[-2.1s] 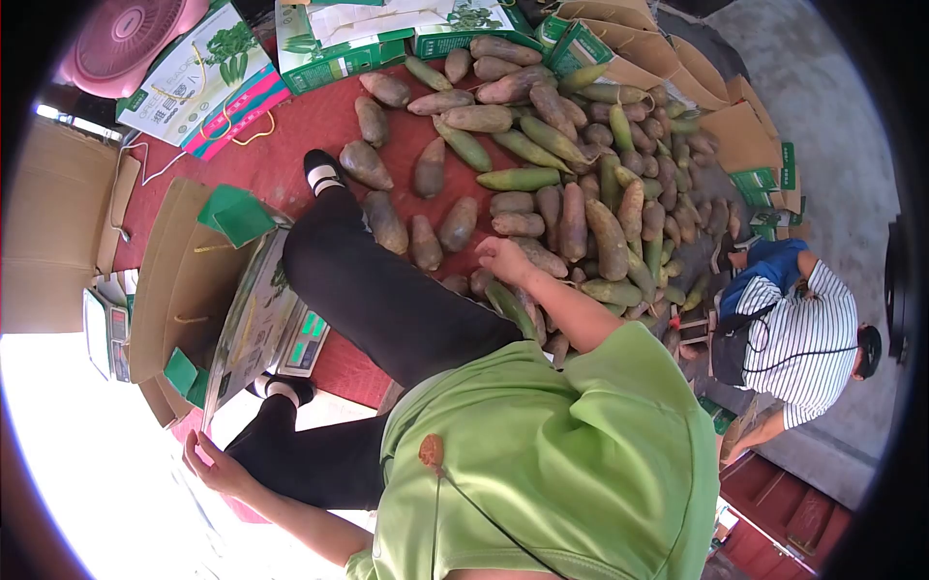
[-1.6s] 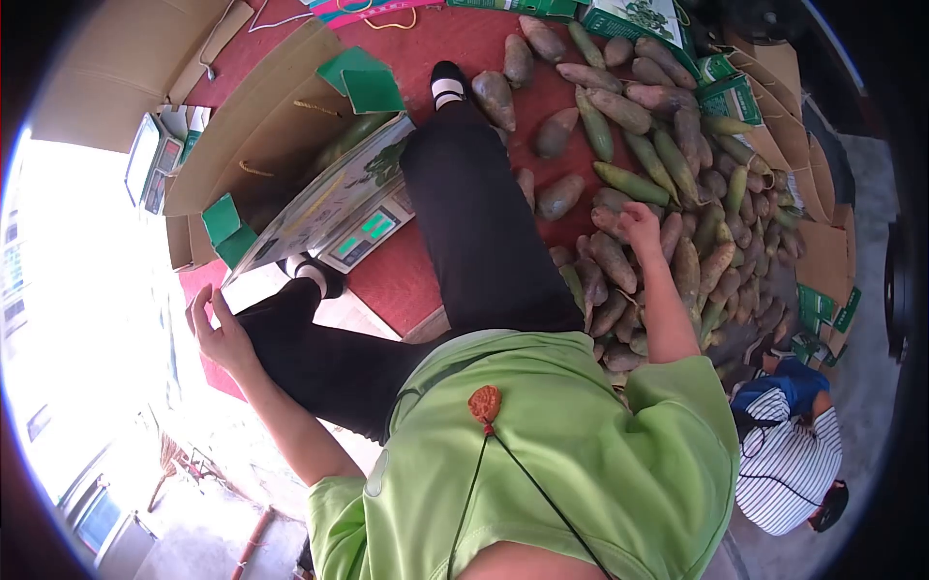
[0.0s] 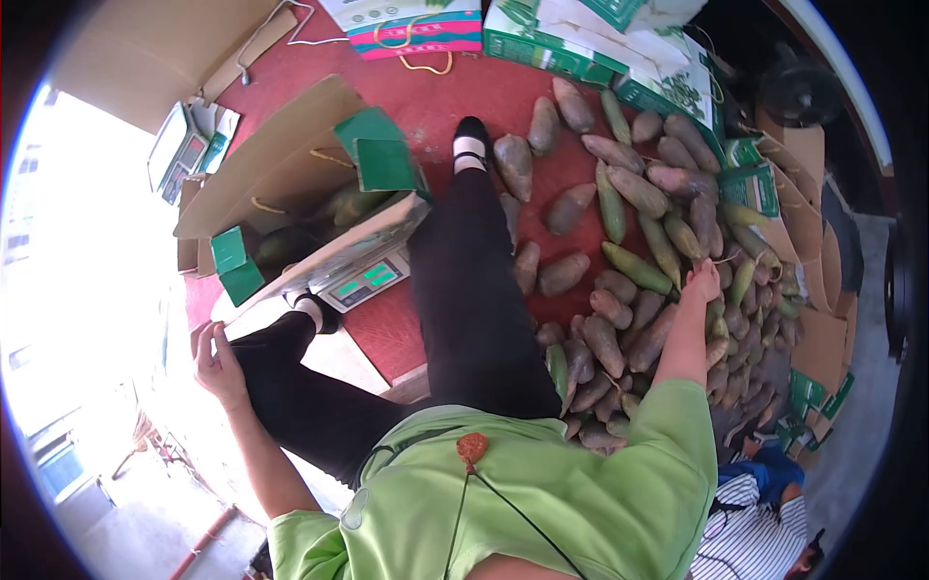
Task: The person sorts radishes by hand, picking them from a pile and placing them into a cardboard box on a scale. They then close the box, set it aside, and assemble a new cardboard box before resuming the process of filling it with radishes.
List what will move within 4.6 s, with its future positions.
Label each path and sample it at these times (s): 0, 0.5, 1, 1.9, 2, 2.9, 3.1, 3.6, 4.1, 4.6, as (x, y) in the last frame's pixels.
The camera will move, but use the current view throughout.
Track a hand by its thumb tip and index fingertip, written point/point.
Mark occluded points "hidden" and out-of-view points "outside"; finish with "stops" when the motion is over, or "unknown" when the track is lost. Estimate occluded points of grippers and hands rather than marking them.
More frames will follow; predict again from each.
cardboard box with green flaps: (302, 203) (292, 219) (270, 235) (279, 238) (282, 237) (306, 219) stops
yellow-green radish: (682, 238) (663, 195) (368, 98) (312, 221) stops
right hand: (709, 259)/(706, 258) (710, 184)/(707, 178) (270, 35)/(281, 16) (566, 287)/(565, 280) (560, 312)/(558, 305) (548, 354)/(547, 346) (563, 357)/(562, 349) (563, 386)/(563, 379) (615, 403)/(618, 388) (620, 394)/(617, 390)

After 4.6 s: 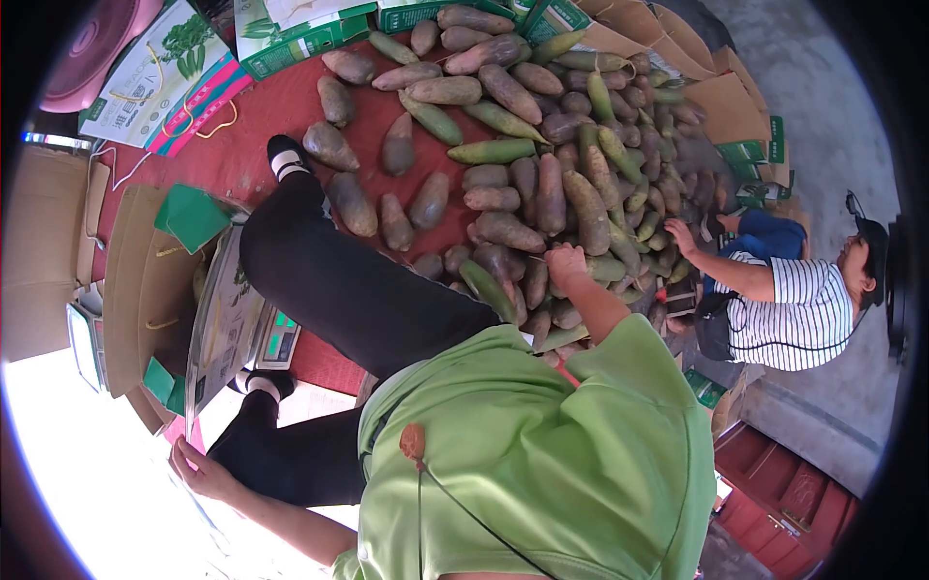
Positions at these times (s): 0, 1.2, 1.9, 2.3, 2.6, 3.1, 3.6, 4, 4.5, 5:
cardboard box with green flaps: (181, 304) (166, 323) (156, 346) (158, 357) (158, 341) (164, 330) (165, 326) (167, 326) (168, 316) (184, 302)
pale green radish with long root: (605, 268) hidden (198, 128) (152, 308) (210, 283) stops
left hand: (179, 442)/(177, 437) (189, 443)/(195, 447) (185, 445)/(192, 452) (185, 444)/(191, 449) (182, 443)/(185, 445) (178, 443)/(174, 440) (177, 441)/(173, 437) (177, 442)/(173, 437) (165, 453)/(164, 444) (149, 418)/(159, 410)
right hand: (555, 263)/(551, 262) (532, 234)/(527, 231) (87, 103)/(88, 113) (87, 324)/(82, 318) (223, 173)/(212, 161) (447, 237)/(441, 232) (436, 242)/(433, 238) (439, 246)/(436, 242) (359, 154)/(352, 149) (197, 178)/(196, 179)

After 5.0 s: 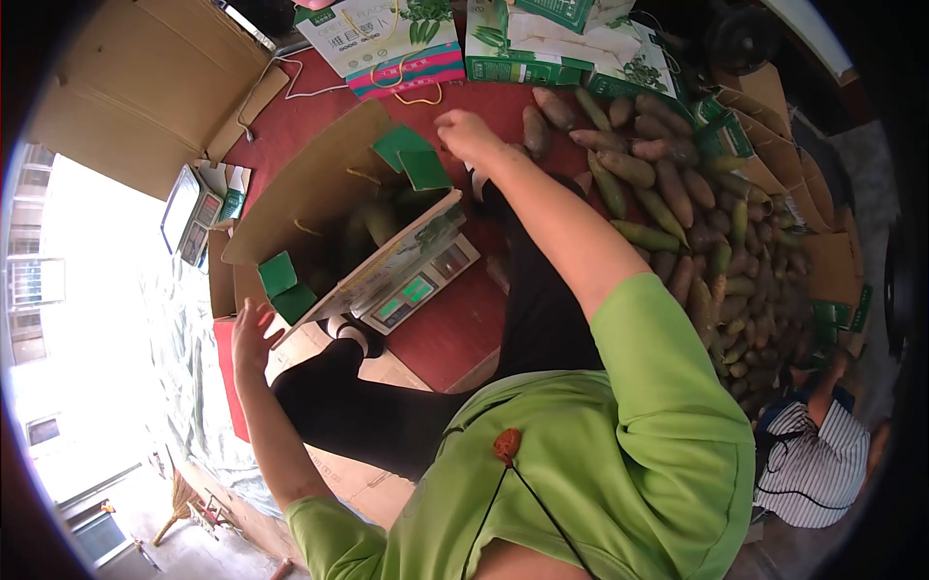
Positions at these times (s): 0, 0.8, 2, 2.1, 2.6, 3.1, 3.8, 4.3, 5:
cardboard box with green flaps: (345, 225) (359, 212) (361, 207) (362, 205) (354, 207) (333, 228) (217, 354) (268, 464) (368, 513)
left hand: (246, 298)/(256, 299) (263, 282)/(282, 283) (264, 282)/(279, 285) (263, 281)/(278, 284) (265, 281)/(281, 288) (260, 279)/(276, 283) (178, 388)/(198, 377) (257, 530)/(264, 513) (275, 525)/(276, 515)
right hand: (437, 132)/(432, 132) (430, 143)/(426, 138) (406, 136)/(419, 129) (406, 137)/(419, 130) (408, 134)/(423, 129) (402, 127)/(412, 120) (232, 185)/(249, 166) (267, 429)/(262, 360) (357, 471)/(338, 441)

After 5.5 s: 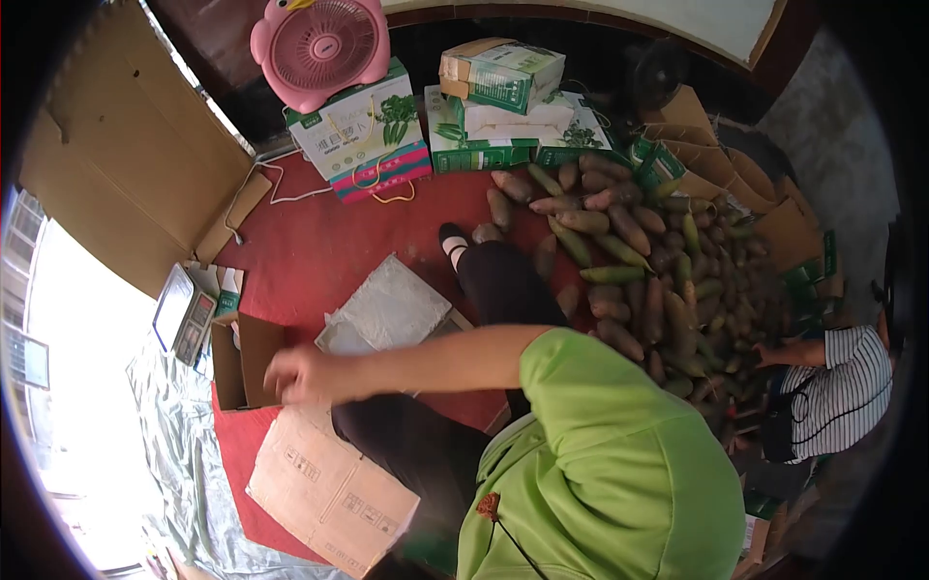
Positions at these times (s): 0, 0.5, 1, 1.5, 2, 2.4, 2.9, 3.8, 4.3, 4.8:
cardboard box with yellow handles: (502, 75) (502, 75) (501, 73) (520, 80) (527, 79) (537, 80) (528, 74) (334, 277) (348, 315) (353, 318)
left hand: outside/(273, 578) (260, 466)/(245, 457) (386, 324)/(382, 305) (397, 315)/(393, 299) (392, 313)/(391, 300) (397, 315)/(395, 297) (392, 327)/(390, 313) (343, 351)/(330, 334) (352, 343)/(334, 317) (350, 346)/(339, 325)
right hand: (290, 403)/(274, 389) (488, 145)/(489, 137) (507, 91)/(504, 79) (556, 96)/(558, 81) (471, 85)/(463, 78) (500, 95)/(501, 95) (547, 77)/(544, 74) (398, 199)/(389, 196) (406, 247)/(400, 251) (383, 340)/(353, 329)

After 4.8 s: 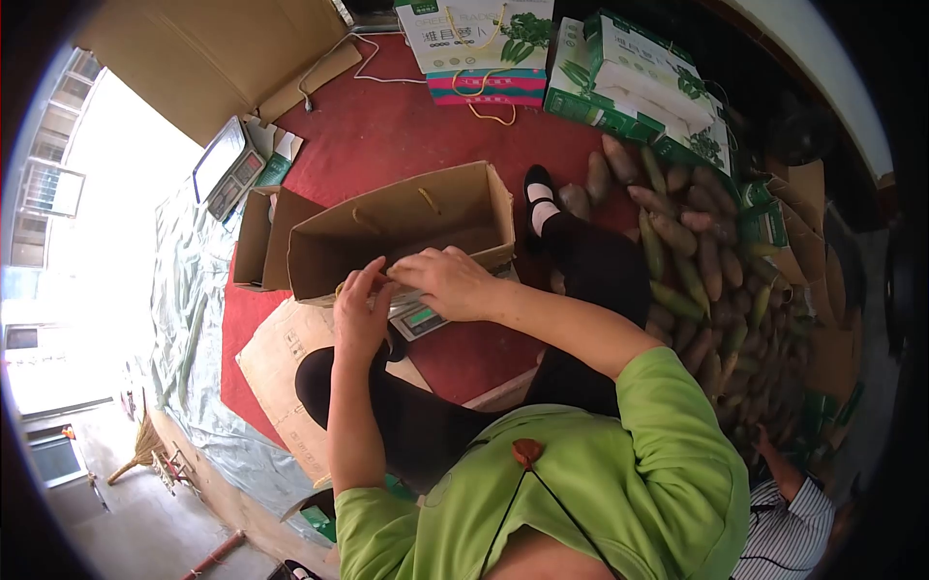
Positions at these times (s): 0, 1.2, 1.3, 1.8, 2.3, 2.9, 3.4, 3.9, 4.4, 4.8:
cardboard box with yellow handles: (402, 239) (425, 249) (431, 246) (439, 246) (430, 245) (428, 242) (423, 240) (420, 246) (418, 241) (416, 248)
large brownish-green radish: hidden (720, 377) (720, 377) (720, 377) (720, 377) (712, 373) (707, 365) (564, 178) (419, 252) (466, 235)
left hand: (387, 288)/(382, 260) (412, 296)/(409, 288) (418, 289)/(414, 281) (408, 299)/(407, 261) (404, 303)/(400, 270) (406, 297)/(400, 291) stops
right hand: (425, 292)/(397, 270) (679, 308)/(679, 298) (680, 325)/(680, 316) (636, 412)/(638, 407) (641, 421)/(642, 417) (694, 396)/(719, 392) (692, 381)/(706, 381) (601, 220)/(605, 154) (439, 238)/(428, 222) (453, 223)/(439, 204)

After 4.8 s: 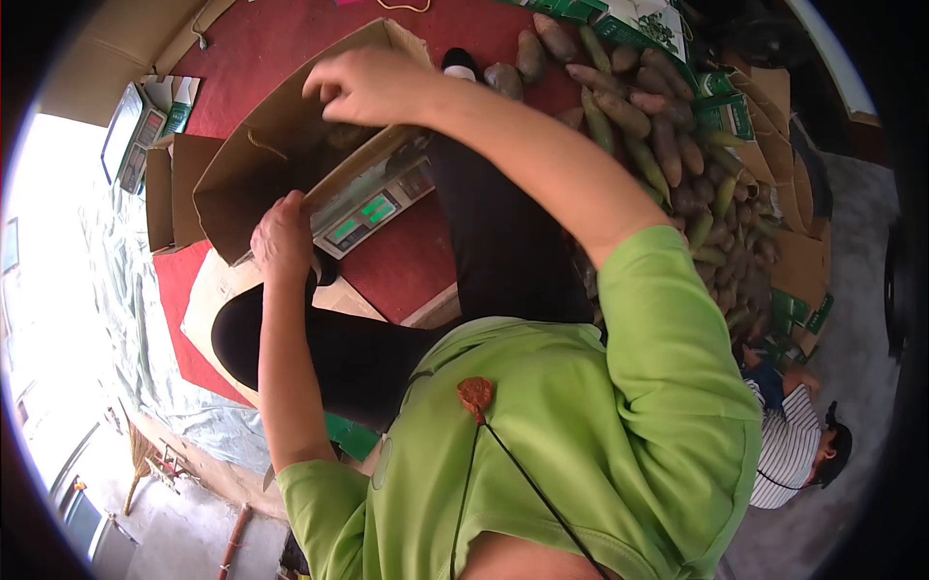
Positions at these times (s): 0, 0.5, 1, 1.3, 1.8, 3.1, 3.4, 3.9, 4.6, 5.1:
cardboard box with yellow handles: (308, 152) (328, 142) (329, 139) (326, 144) (324, 143) (314, 147) (309, 148) (317, 147) (327, 140) (325, 144)
long reddish-brown radish: (653, 247) (653, 247) (653, 247) (653, 247) (653, 247) (425, 33) (307, 132) hidden hidden hidden
right hand: (337, 108)/(319, 90) (636, 216)/(637, 203) (619, 304)/(619, 299) (636, 290)/(641, 286) (642, 259)/(656, 269) (486, 73)/(478, 21) (332, 142)/(346, 107) (378, 94)/(368, 65) (618, 255)/(626, 246) (609, 275)/(627, 248)

